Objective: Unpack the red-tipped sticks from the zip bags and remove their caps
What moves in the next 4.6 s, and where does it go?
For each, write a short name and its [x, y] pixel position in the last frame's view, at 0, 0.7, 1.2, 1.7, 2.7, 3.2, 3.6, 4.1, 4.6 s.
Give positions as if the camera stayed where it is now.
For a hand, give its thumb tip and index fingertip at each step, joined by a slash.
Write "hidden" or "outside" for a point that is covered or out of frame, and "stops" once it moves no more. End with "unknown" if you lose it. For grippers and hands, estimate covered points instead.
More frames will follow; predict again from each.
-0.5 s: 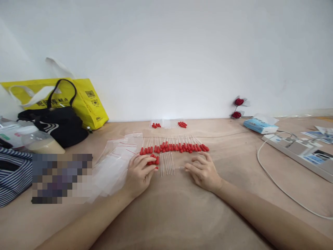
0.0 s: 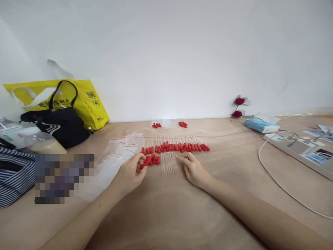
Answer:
red cap: [144, 165] [151, 166] stops
red cap: [143, 151] [143, 151] [144, 151] [165, 162] [173, 171] [173, 171] [170, 170] [142, 151] [142, 159]
clear glass stick: [145, 142] [145, 142] [146, 142] [176, 162] [180, 171] [181, 171] [186, 164] [182, 157] [177, 163]
left hand: [145, 167]/[147, 162] [146, 162]/[143, 164] [143, 150]/[139, 154] [162, 163]/[161, 166] [168, 170]/[175, 170] [167, 171]/[174, 172] [163, 170]/[168, 168] [142, 154]/[140, 152] [140, 155]/[137, 157]
right hand: [187, 165]/[177, 159] [178, 165]/[172, 162] [185, 166]/[179, 163] [187, 166]/[183, 153] [184, 171]/[175, 170] [184, 170]/[176, 171] [193, 164]/[185, 158] [187, 161]/[181, 161] [179, 162]/[174, 161]

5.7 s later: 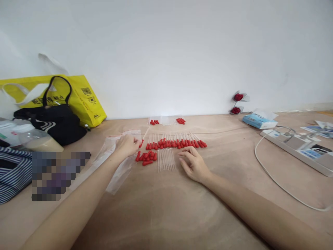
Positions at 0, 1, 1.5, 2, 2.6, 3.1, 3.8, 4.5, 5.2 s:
red cap: [141, 144] [171, 165] [171, 167] [163, 163] [141, 150] [140, 154] hidden hidden hidden
clear glass stick: [146, 133] [177, 165] [178, 167] [183, 160] [179, 153] [176, 159] [176, 159] hidden hidden
red cap: [147, 147] [147, 147] [147, 147] [147, 147] [147, 147] [147, 147] [142, 137] [170, 163] [171, 166]
clear glass stick: hidden hidden hidden [150, 138] [150, 138] [150, 138] [148, 126] [177, 163] [177, 166]
left hand: [142, 142]/[139, 148] [170, 165]/[174, 161] [167, 166]/[173, 167] [159, 163]/[164, 162] [142, 153]/[139, 152] [142, 146]/[139, 147] [145, 138]/[143, 141] [169, 165]/[173, 160] [166, 164]/[171, 166]
right hand: [183, 159]/[178, 154] [178, 167]/[171, 163] [178, 168]/[175, 167] [186, 161]/[183, 159] [183, 158]/[176, 156] [178, 159]/[173, 157] [187, 158]/[183, 150] [181, 163]/[173, 161] [180, 165]/[174, 166]

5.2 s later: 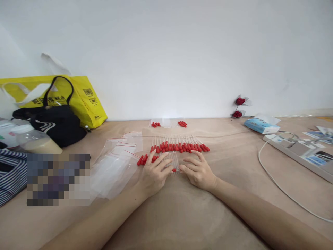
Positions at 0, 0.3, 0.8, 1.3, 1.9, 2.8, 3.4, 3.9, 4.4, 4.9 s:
red cap: [174, 170] [171, 169] [144, 149] [146, 157] hidden hidden hidden hidden hidden hidden
clear glass stick: [181, 170] [184, 163] [182, 157] [179, 164] [181, 163] hidden hidden hidden hidden hidden
red cap: [152, 149] [152, 149] [152, 149] [152, 149] [151, 149] [175, 166] [175, 170] [176, 173] [176, 174] [168, 170]
clear glass stick: hidden [154, 141] [154, 141] [154, 141] [155, 141] [182, 166] [182, 170] [182, 173] [183, 174] [188, 163]
left hand: [169, 169]/[175, 170] [168, 169]/[171, 169] [146, 151]/[144, 149] [148, 151]/[144, 153] [152, 145]/[151, 149] [175, 168]/[176, 165] [173, 170]/[177, 169] [169, 171]/[176, 173] [170, 173]/[176, 175] [164, 169]/[171, 171]
right hand: [183, 170]/[178, 171] [187, 165]/[183, 164] [186, 162]/[179, 160] [182, 163]/[177, 163] [189, 161]/[184, 161] [187, 168]/[178, 165] [184, 170]/[178, 169] [186, 172]/[179, 172] [186, 173]/[181, 173] [191, 167]/[187, 165]

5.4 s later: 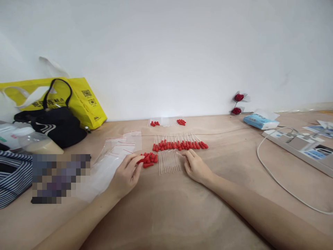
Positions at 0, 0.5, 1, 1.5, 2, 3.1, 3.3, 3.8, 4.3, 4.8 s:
clear glass stick: [182, 155] [181, 158] [180, 162] [181, 161] hidden hidden hidden hidden hidden hidden
red cap: [154, 147] [154, 147] [154, 147] [160, 156] [168, 167] [174, 170] [174, 170] [157, 157] [141, 150] [140, 156]
clear glass stick: hidden hidden hidden hidden [177, 162] [180, 170] [180, 170] [186, 154] [184, 153] [181, 160]
left hand: [141, 164]/[146, 158] [138, 168]/[139, 167] [155, 157]/[155, 156] [174, 145]/[172, 146] [164, 169]/[164, 169] [170, 169]/[173, 171] [170, 170]/[174, 172] [155, 160]/[159, 154] [143, 153]/[140, 151] [140, 153]/[138, 157]
right hand: [188, 160]/[181, 157] [183, 158]/[179, 158] [183, 161]/[179, 161] [191, 160]/[187, 160] [182, 170]/[177, 161] [183, 170]/[177, 169] [182, 170]/[177, 170] [191, 159]/[186, 154] [190, 158]/[185, 158] [184, 160]/[178, 157]

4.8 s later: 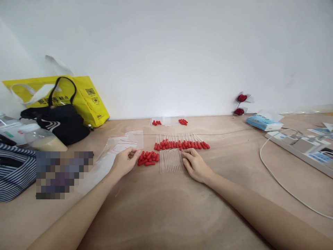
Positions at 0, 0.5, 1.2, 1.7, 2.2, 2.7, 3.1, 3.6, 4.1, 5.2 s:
red cap: [156, 147] [156, 147] [156, 147] [171, 166] [172, 168] [174, 170] [174, 172] [163, 162] [135, 150] hidden
clear glass stick: hidden hidden hidden [178, 165] [179, 168] [180, 170] [181, 172] [191, 154] [187, 159] [187, 161]
left hand: [141, 152]/[140, 155] [152, 143]/[150, 145] [163, 141]/[160, 145] [167, 168]/[167, 168] [172, 168]/[175, 165] [170, 170]/[172, 172] [169, 171]/[173, 173] [161, 164]/[165, 160] [136, 152]/[132, 151] [168, 140]/[165, 144]
right hand: [185, 160]/[179, 156] [182, 164]/[178, 157] [187, 161]/[183, 156] [184, 168]/[177, 160] [182, 168]/[174, 166] [181, 171]/[178, 169] [182, 172]/[179, 171] [195, 159]/[189, 154] [191, 158]/[186, 158] [196, 159]/[189, 156]

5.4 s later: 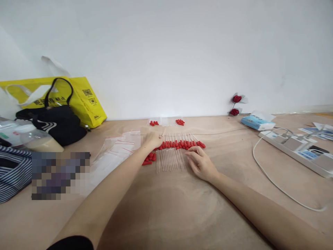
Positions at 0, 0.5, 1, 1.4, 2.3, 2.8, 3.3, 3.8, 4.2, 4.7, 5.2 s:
red cap: [156, 148] [164, 167] [167, 170] [168, 173] [167, 176] [137, 150] [135, 151] [136, 153] [136, 153] hidden hidden
clear glass stick: [163, 134] [172, 166] [175, 169] [175, 172] [176, 176] [186, 153] [183, 159] stops
red-tipped glass stick: hidden hidden hidden hidden hidden hidden [200, 144] [200, 144] [200, 144] [198, 143] [192, 144]
left hand: [163, 138]/[160, 143] [163, 170]/[162, 170] [165, 169]/[169, 169] [165, 172]/[167, 175] [163, 176]/[165, 178] [135, 155]/[139, 149] [136, 154]/[133, 152] [135, 149]/[136, 149] [132, 148]/[132, 147] [157, 171]/[160, 171] [157, 171]/[161, 169]
right hand: [190, 158]/[185, 155] [178, 171]/[173, 163] [178, 170]/[174, 169] [179, 173]/[176, 172] [182, 174]/[177, 174] [190, 157]/[185, 154] [185, 158]/[182, 158] [186, 157]/[182, 158] [187, 157]/[183, 157] [188, 147]/[189, 145] [194, 149]/[191, 144]

